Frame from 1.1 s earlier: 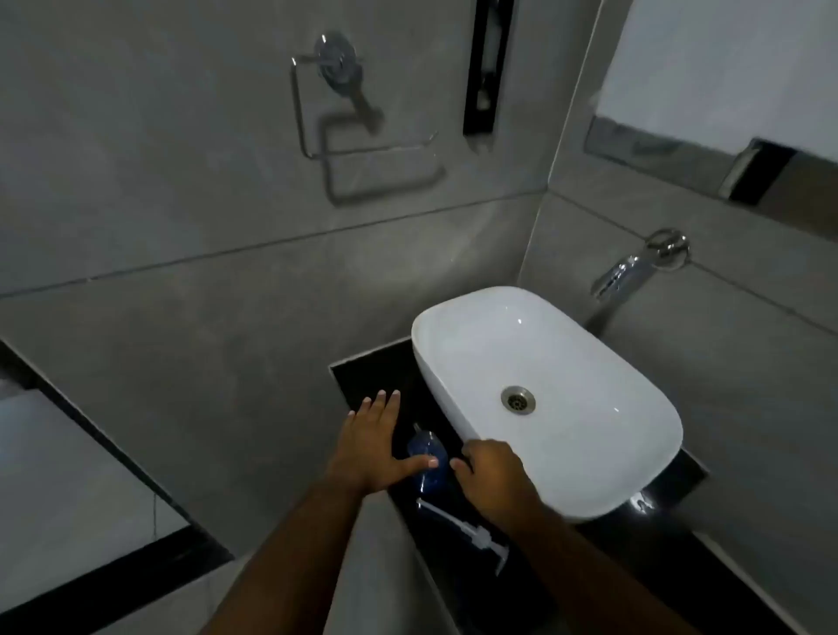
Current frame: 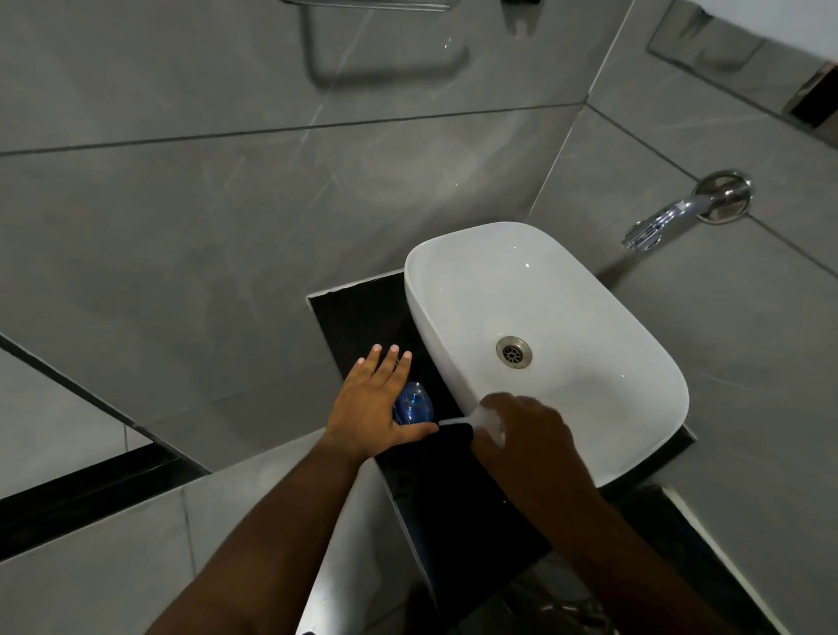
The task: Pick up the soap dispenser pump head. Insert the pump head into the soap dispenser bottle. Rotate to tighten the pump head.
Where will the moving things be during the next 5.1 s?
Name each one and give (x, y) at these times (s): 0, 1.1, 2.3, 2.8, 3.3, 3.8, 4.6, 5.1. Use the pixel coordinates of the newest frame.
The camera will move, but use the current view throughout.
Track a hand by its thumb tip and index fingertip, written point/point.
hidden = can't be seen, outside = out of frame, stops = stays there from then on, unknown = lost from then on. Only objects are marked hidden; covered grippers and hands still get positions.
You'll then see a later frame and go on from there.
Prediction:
white soap pump head: (482, 420) (415, 389) (419, 387) (423, 389) (420, 388) stops
right hand: (470, 417)/(478, 409) (394, 390)/(421, 381) (400, 394)/(420, 378) (414, 404)/(407, 376) (402, 392)/(413, 373) (408, 409)/(400, 368) (406, 400)/(406, 365) (410, 407)/(412, 371)

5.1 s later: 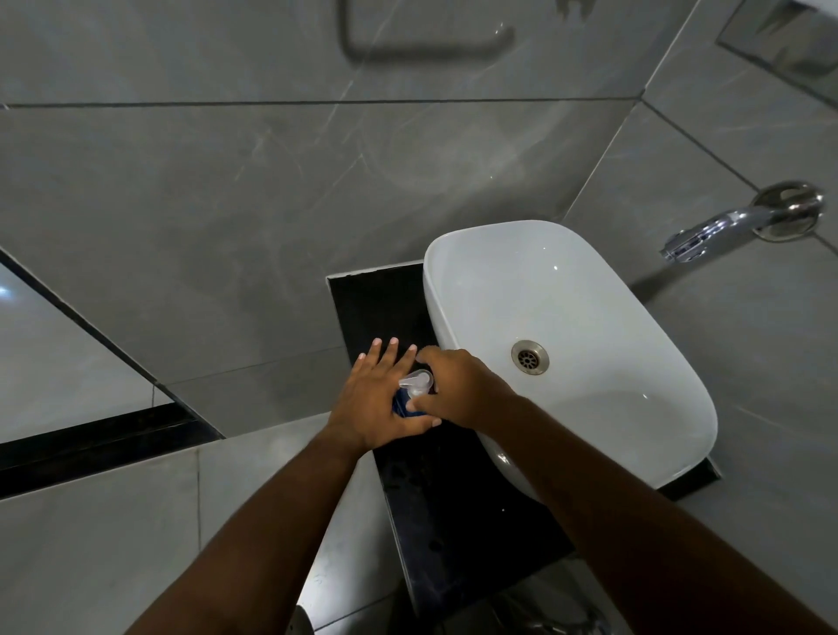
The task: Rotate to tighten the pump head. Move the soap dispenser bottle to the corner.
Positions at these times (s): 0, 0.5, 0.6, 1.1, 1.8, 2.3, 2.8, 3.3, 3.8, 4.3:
white soap pump head: (418, 384) (418, 379) (417, 374) (418, 381) (420, 379) (421, 379) (418, 380) (413, 386) (416, 384) (398, 344)
blue soap dispenser bottle: (409, 401) (410, 402) (410, 405) (407, 400) (408, 401) (407, 402) (409, 399) (409, 402) (407, 402) (394, 361)
left hand: (437, 416)/(412, 345) (437, 417)/(411, 344) (436, 416)/(412, 345) (432, 417)/(412, 346) (430, 415)/(413, 347) (429, 413)/(411, 348) (424, 404)/(412, 346) (436, 416)/(413, 347) (431, 415)/(410, 343) (408, 376)/(383, 327)
right hand: (409, 398)/(416, 362) (410, 392)/(413, 370) (403, 388)/(420, 368) (410, 399)/(414, 374) (410, 395)/(419, 389) (405, 391)/(418, 391) (394, 390)/(415, 387) (421, 383)/(415, 368) (411, 399)/(416, 352) (390, 363)/(399, 354)

